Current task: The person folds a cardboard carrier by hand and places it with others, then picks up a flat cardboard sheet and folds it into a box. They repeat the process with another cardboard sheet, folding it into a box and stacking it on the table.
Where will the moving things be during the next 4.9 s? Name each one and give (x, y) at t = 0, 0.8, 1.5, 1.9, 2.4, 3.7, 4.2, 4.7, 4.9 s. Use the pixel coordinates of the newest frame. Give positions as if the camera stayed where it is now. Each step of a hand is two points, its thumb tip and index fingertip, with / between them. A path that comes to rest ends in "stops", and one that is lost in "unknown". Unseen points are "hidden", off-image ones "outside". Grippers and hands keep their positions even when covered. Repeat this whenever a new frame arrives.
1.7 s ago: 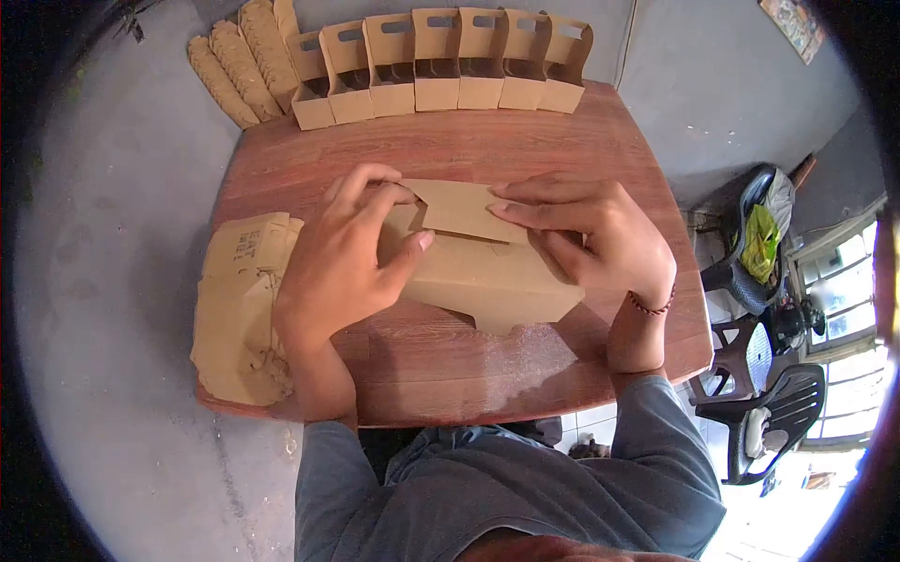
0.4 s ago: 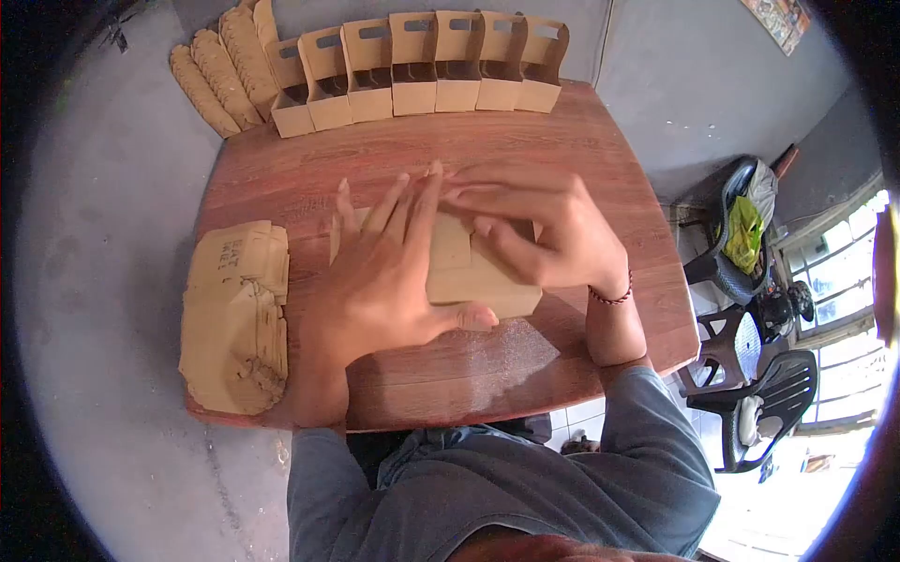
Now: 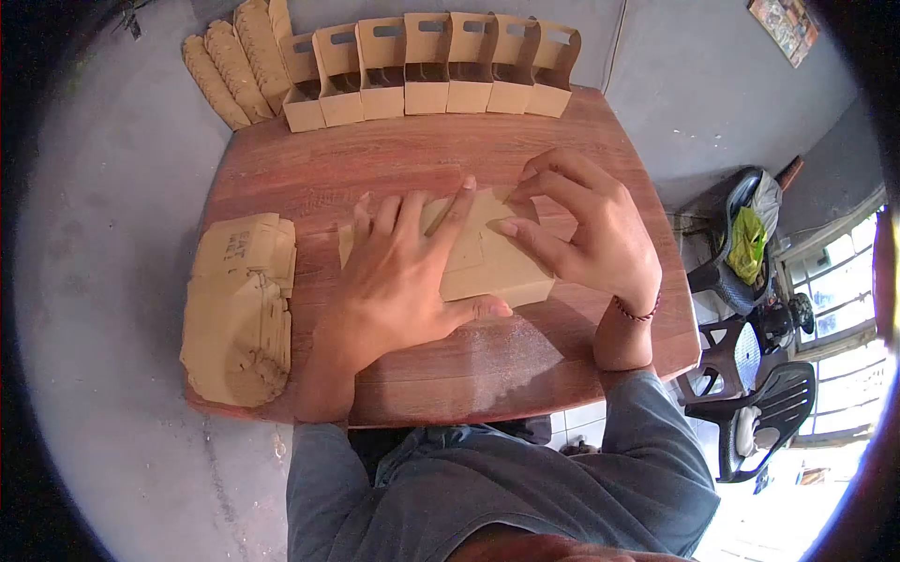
brown cardboard carrier with handle: (457, 250) (461, 273) (451, 305) (460, 265) (422, 176) (423, 205) (491, 131) (651, 112) (627, 96)
left hand: (501, 316)/(469, 185) (498, 345)/(481, 198) (496, 377)/(477, 218) (508, 325)/(473, 183) (273, 150)/(331, 119) (343, 146)/(347, 106) (361, 121)/(393, 115) (479, 209)/(463, 193) (483, 213)/(468, 197)
right hand: (510, 223)/(524, 196) (503, 232)/(532, 230) (509, 296)/(551, 286) (494, 215)/(498, 175) (562, 227)/(527, 104) (449, 229)/(459, 105) (530, 148)/(522, 136) (654, 135)/(655, 137) (633, 119)/(633, 119)

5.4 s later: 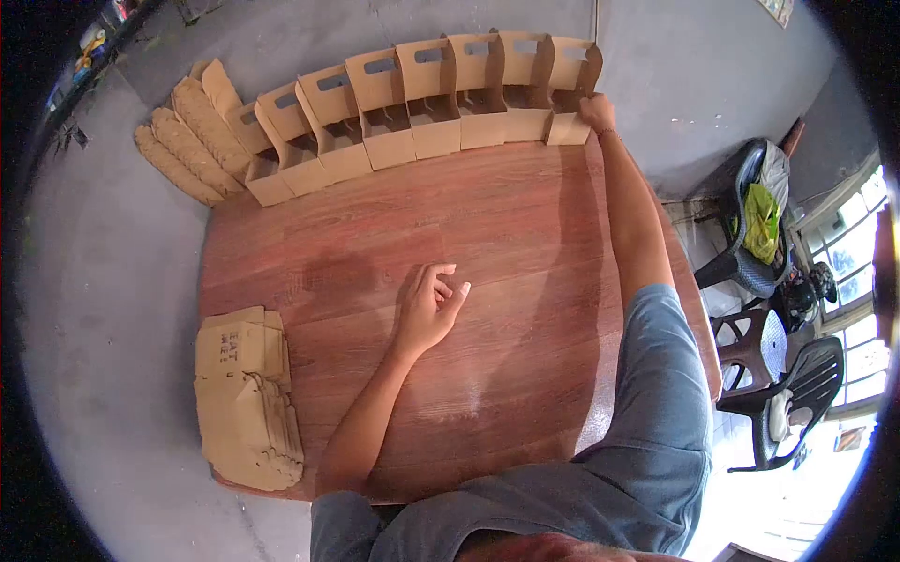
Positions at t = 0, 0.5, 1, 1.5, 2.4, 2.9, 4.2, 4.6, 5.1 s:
cardboard box blank printed EAT ME: (239, 393) (239, 393) (239, 393) (239, 393) (239, 393) (239, 393) (213, 395) (196, 386) (132, 340)
left hand: (465, 288)/(451, 269) (465, 286)/(452, 274) (461, 286)/(446, 275) (459, 289)/(443, 275) (458, 288)/(439, 275) (441, 321)/(429, 285) (214, 471)/(213, 449) (229, 479)/(230, 474) (78, 415)/(73, 407)
right hand: (581, 99)/(585, 99) (572, 87)/(580, 91) (592, 77)/(603, 79) (584, 90)/(570, 95) (589, 98)/(571, 108) (578, 227)/(584, 202) (576, 271)/(580, 245) stops

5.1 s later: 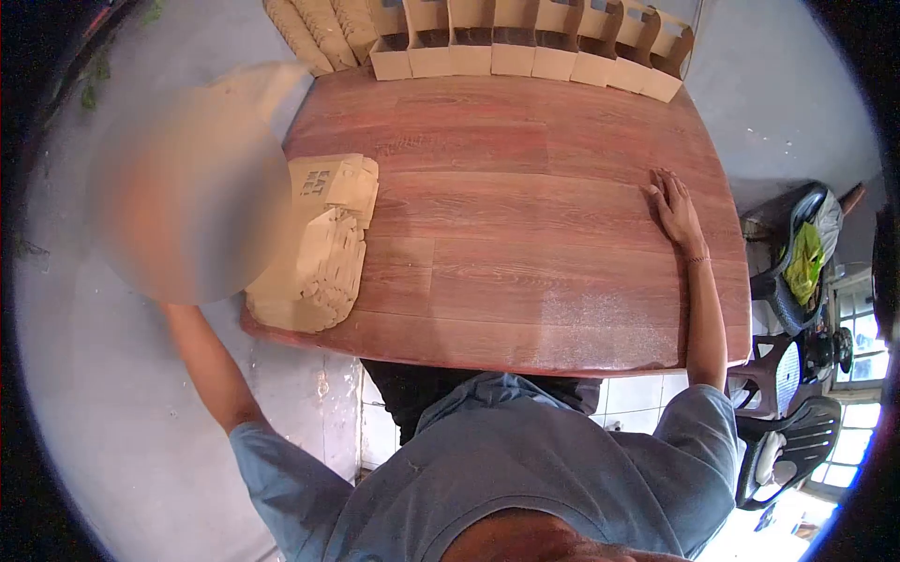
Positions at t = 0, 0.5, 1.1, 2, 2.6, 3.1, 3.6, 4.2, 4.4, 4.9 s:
cardboard box blank printed EAT ME: (232, 126) (509, 237) stops
left hand: (143, 154)/(140, 148) (548, 335)/(546, 319) (330, 282)/(310, 251) (304, 290)/(290, 258) (279, 287)/(285, 268) (309, 293)/(306, 267) (319, 290)/(309, 256) (328, 284)/(315, 249) (328, 285)/(313, 252) (320, 282)/(314, 267)

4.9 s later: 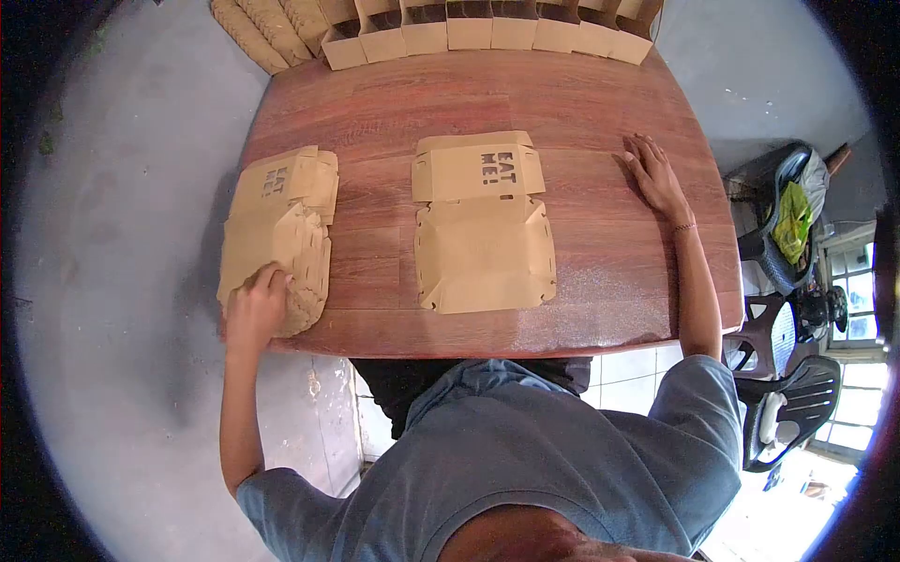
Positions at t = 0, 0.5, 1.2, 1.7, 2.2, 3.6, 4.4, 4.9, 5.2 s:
cardboard box blank printed EAT ME: (271, 228) (228, 199) (196, 187) (343, 198) (480, 219) (466, 226) stops
cardboard box blank printed EAT ME: hidden (265, 246) (265, 246) (263, 241) (261, 236) (258, 248) (252, 257) (246, 265) (246, 266)
left hand: (288, 286)/(281, 272) (171, 219)/(165, 225) (186, 143)/(178, 136) (343, 223)/(354, 198) (287, 266)/(261, 233) (307, 301)/(309, 289) (257, 322)/(259, 322) (258, 320)/(254, 314) (256, 315)/(257, 309)
right hand: (630, 155)/(634, 140) (628, 155)/(632, 139) (626, 157)/(631, 137) (335, 201)/(295, 143) (528, 274)/(503, 247) (367, 268)/(340, 239) (273, 324)/(263, 291) (267, 315)/(256, 289) (261, 307)/(244, 281)

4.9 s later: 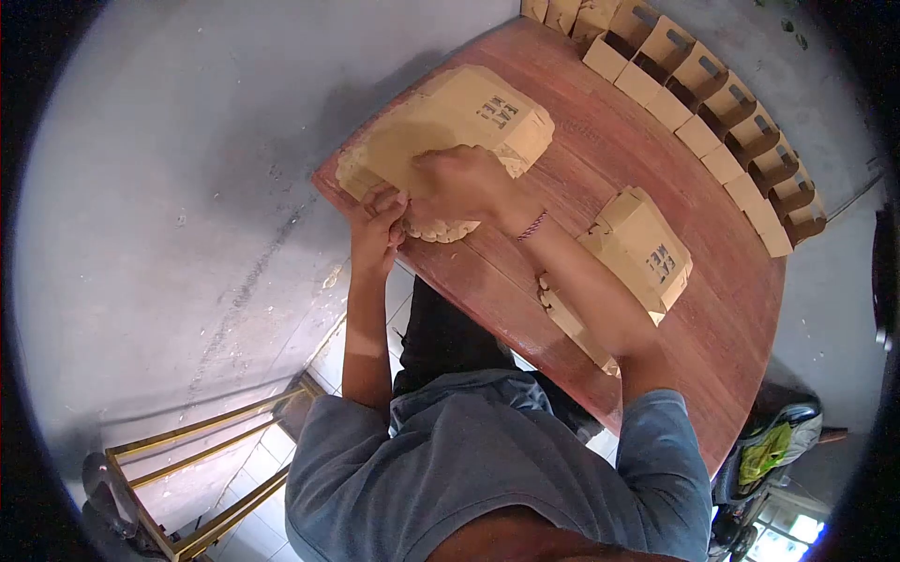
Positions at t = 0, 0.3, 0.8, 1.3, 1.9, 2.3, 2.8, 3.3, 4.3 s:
cardboard box blank printed EAT ME: (440, 143) (440, 144) (446, 126) (646, 81) (640, 278) (640, 285) (640, 285) (640, 285) hidden
cardboard box blank printed EAT ME: hidden hidden hidden (457, 148) (466, 139) (468, 125) (556, 69) (745, 205) (630, 277)
cardboard box blank printed EAT ME: hidden hidden hidden hidden hidden (457, 212) (516, 169) (581, 152) hidden
left hand: (400, 196)/(395, 188) (403, 191)/(401, 185) (410, 195)/(397, 185) (411, 196)/(392, 184) (407, 180)/(389, 168) (412, 156)/(408, 159) (507, 175)/(513, 163) (549, 234)/(542, 181) (366, 197)/(338, 183)
right hand: (420, 202)/(425, 170) (427, 191)/(422, 153) (440, 156)/(433, 140) (762, 59)/(764, 55) (611, 348)/(614, 331) (616, 295)/(628, 254) (624, 134)/(626, 83) (785, 263)/(797, 242) (629, 367)/(637, 323)

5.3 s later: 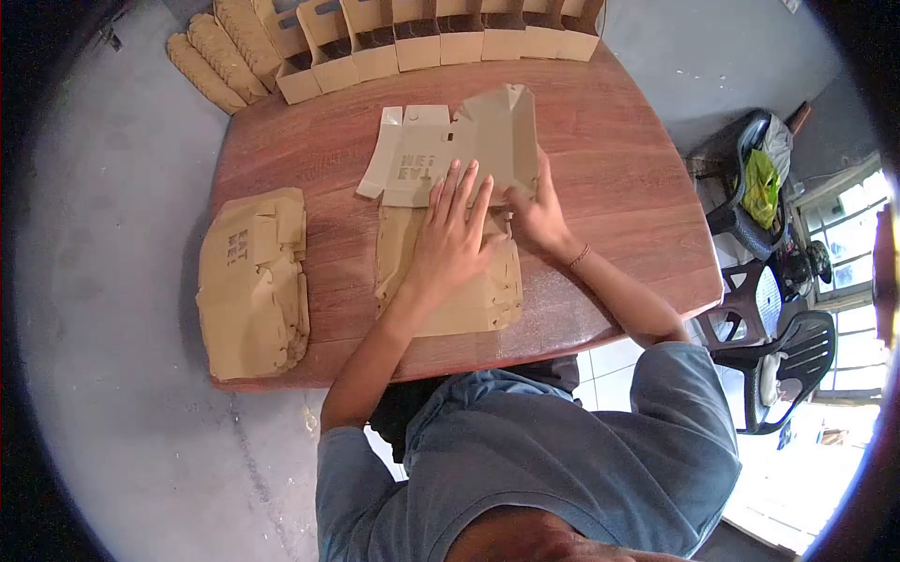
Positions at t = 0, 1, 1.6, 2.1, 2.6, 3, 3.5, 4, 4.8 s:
cardboard box blank printed EAT ME: (457, 145) (425, 196) (437, 207) (427, 203) (424, 190) (399, 201) (412, 206) (416, 205) (374, 174)
left hand: (502, 235)/(494, 184) (437, 127)/(428, 114) (449, 140)/(450, 143) (473, 158)/(466, 153) (469, 168)/(463, 156) (468, 178)/(458, 155) (466, 169)/(453, 155) (463, 179)/(456, 146) (445, 181)/(445, 164)
right hand: (508, 185)/(525, 146) (478, 131)/(452, 104) (497, 148)/(475, 134) (505, 169)/(499, 153) (494, 176)/(496, 136) (484, 197)/(482, 140) (483, 206)/(481, 142) (476, 199)/(472, 156) (476, 208)/(469, 184)

